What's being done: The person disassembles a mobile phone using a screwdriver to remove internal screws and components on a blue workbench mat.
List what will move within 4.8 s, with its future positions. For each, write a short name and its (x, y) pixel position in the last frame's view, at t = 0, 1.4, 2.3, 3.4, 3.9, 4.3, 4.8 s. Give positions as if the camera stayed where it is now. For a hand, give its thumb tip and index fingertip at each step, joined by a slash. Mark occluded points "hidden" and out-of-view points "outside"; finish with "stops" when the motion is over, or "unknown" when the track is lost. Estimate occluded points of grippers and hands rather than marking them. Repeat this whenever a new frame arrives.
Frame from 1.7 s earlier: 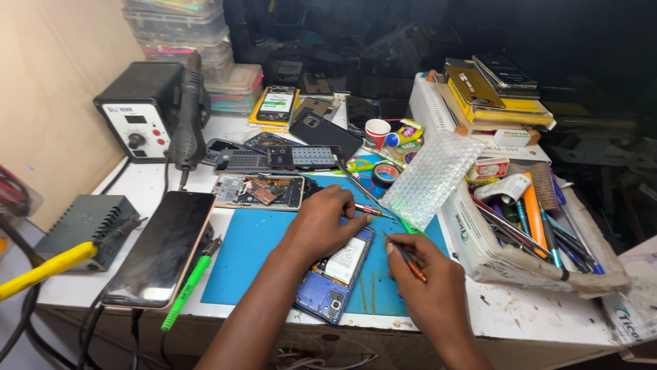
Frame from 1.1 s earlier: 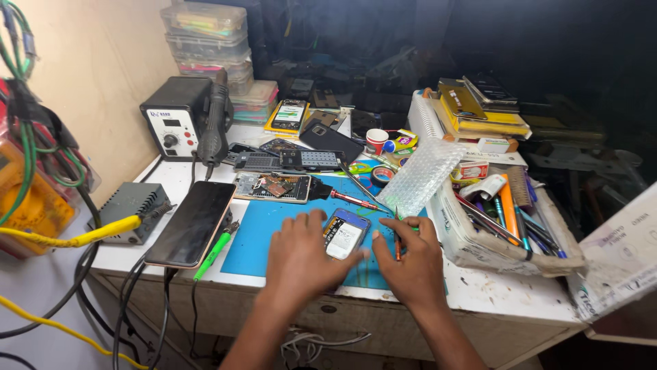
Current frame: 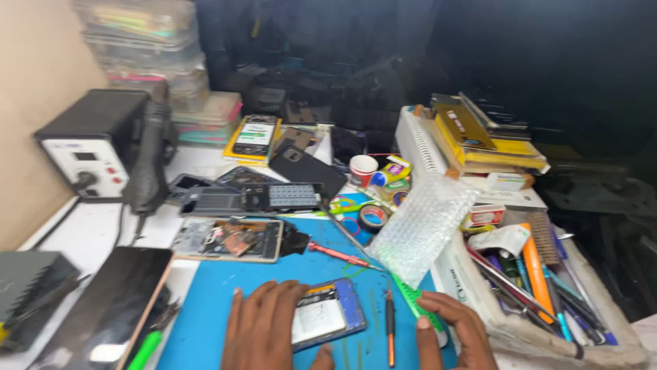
blue opened smartphone: (302, 321) (316, 297) stops
red precision screwdriver: (340, 256) (363, 228) (356, 233) (357, 237) (356, 239) (353, 236) (359, 242)
left hand: (321, 346)/(298, 281) (358, 325)/(323, 273) (356, 326)/(322, 273) (356, 325)/(324, 275) (358, 325)/(324, 277) stops
right hand: (423, 313)/(427, 297) (359, 226)/(375, 189) (350, 231)/(367, 197) (351, 240)/(360, 203) (344, 243)/(360, 200) (346, 242)/(356, 198) (363, 225)/(367, 202)

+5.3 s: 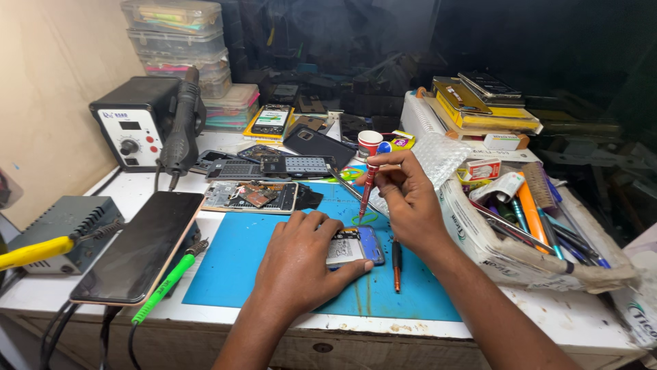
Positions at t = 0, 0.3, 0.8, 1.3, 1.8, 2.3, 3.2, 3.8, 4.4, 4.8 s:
red precision screwdriver: (366, 192) (365, 190) (366, 192) (367, 195) (366, 193) (364, 192) (396, 169) stops
left hand: (369, 268)/(339, 230) (362, 254)/(338, 236) (357, 234)/(351, 230) (356, 212)/(356, 207) (360, 233)/(353, 226) (361, 229)/(354, 221) (354, 234)/(352, 227) (354, 234)/(353, 224) (356, 223)/(352, 218) (354, 211)/(352, 211)
right hand: (377, 177)/(371, 163) (378, 173)/(370, 160) (379, 173)/(370, 159) (377, 175)/(367, 163) (377, 173)/(372, 161) (358, 184)/(364, 157) (392, 159)/(415, 134) stops

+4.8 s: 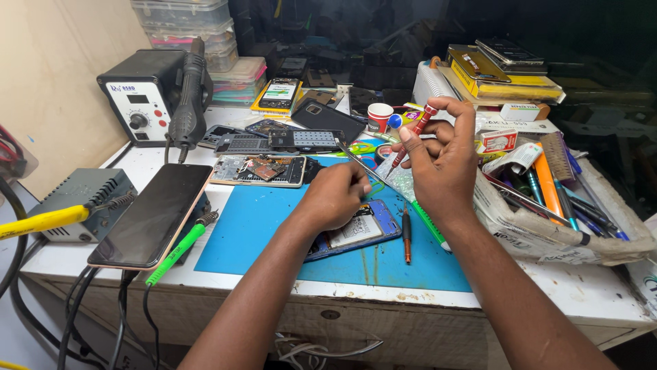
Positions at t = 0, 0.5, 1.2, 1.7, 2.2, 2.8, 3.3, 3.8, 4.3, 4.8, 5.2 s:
blue opened smartphone: (346, 230) (341, 232) (341, 232) (341, 232) (341, 232) (341, 232) (342, 228) (338, 220) stops
red precision screwdriver: (411, 141) (410, 137) (410, 137) (409, 138) (406, 144) (407, 141) (387, 164) stops
left hand: (364, 187)/(362, 187) (365, 201)/(364, 197) (367, 206)/(361, 192) (370, 202)/(352, 209) (298, 128)/(298, 121) (294, 113)/(296, 111) (381, 253)/(358, 203) (375, 244)/(358, 196) stops
right hand: (406, 130)/(431, 103) (403, 132)/(427, 106) (405, 131)/(427, 103) (403, 132)/(424, 103) (400, 134)/(421, 107) (401, 133)/(420, 104) (379, 158)/(389, 126) stops

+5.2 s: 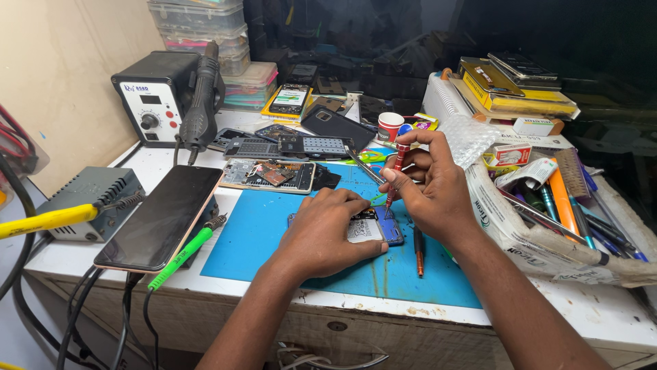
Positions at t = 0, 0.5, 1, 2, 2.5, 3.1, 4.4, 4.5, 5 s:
red precision screwdriver: (394, 177) (391, 180) (392, 181) (390, 180) (400, 168) (398, 179) (385, 187) (381, 189) (386, 186)
right hand: (389, 174)/(401, 142) (384, 175)/(395, 147) (401, 160)/(398, 145) (387, 171)/(394, 147) (399, 162)/(410, 130) (393, 173)/(401, 143) (389, 185)/(388, 153) (378, 186)/(379, 154) (380, 185)/(388, 153)

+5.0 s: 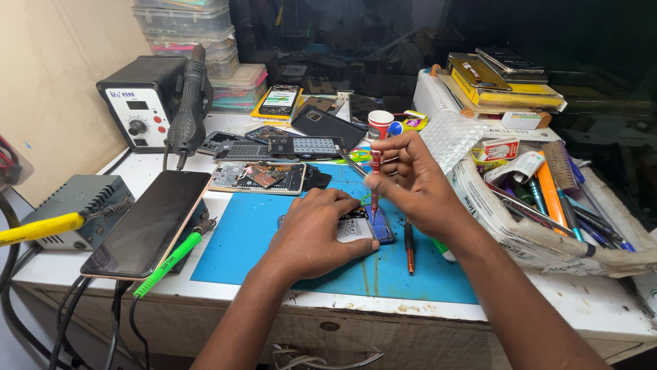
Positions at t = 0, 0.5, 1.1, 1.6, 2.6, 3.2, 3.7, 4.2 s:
red precision screwdriver: (375, 184) (378, 184) (374, 186) (373, 182) (378, 186) (376, 185) (377, 182) (388, 180)
left hand: (375, 250)/(355, 205) (375, 249)/(355, 205) (375, 250)/(354, 206) (375, 255)/(355, 203) (360, 193)/(367, 189) (359, 221)/(363, 212) (359, 220)/(362, 214) (365, 227)/(365, 215)
right hand: (369, 183)/(376, 151) (382, 177)/(380, 149) (380, 168)/(376, 153) (374, 174)/(376, 152) (379, 166)/(383, 147) (388, 162)/(379, 152) (374, 182)/(381, 151) (384, 175)/(391, 146)

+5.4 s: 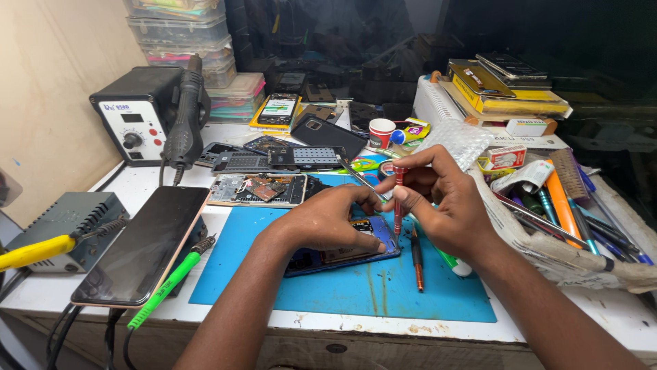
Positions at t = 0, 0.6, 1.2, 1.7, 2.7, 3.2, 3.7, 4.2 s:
right hand: (397, 195)/(400, 168) (411, 194)/(402, 175) (402, 199)/(412, 177) (402, 197)/(410, 170) (399, 204)/(407, 175) (401, 200)/(402, 179) (396, 203)/(403, 175) (398, 200)/(400, 173)

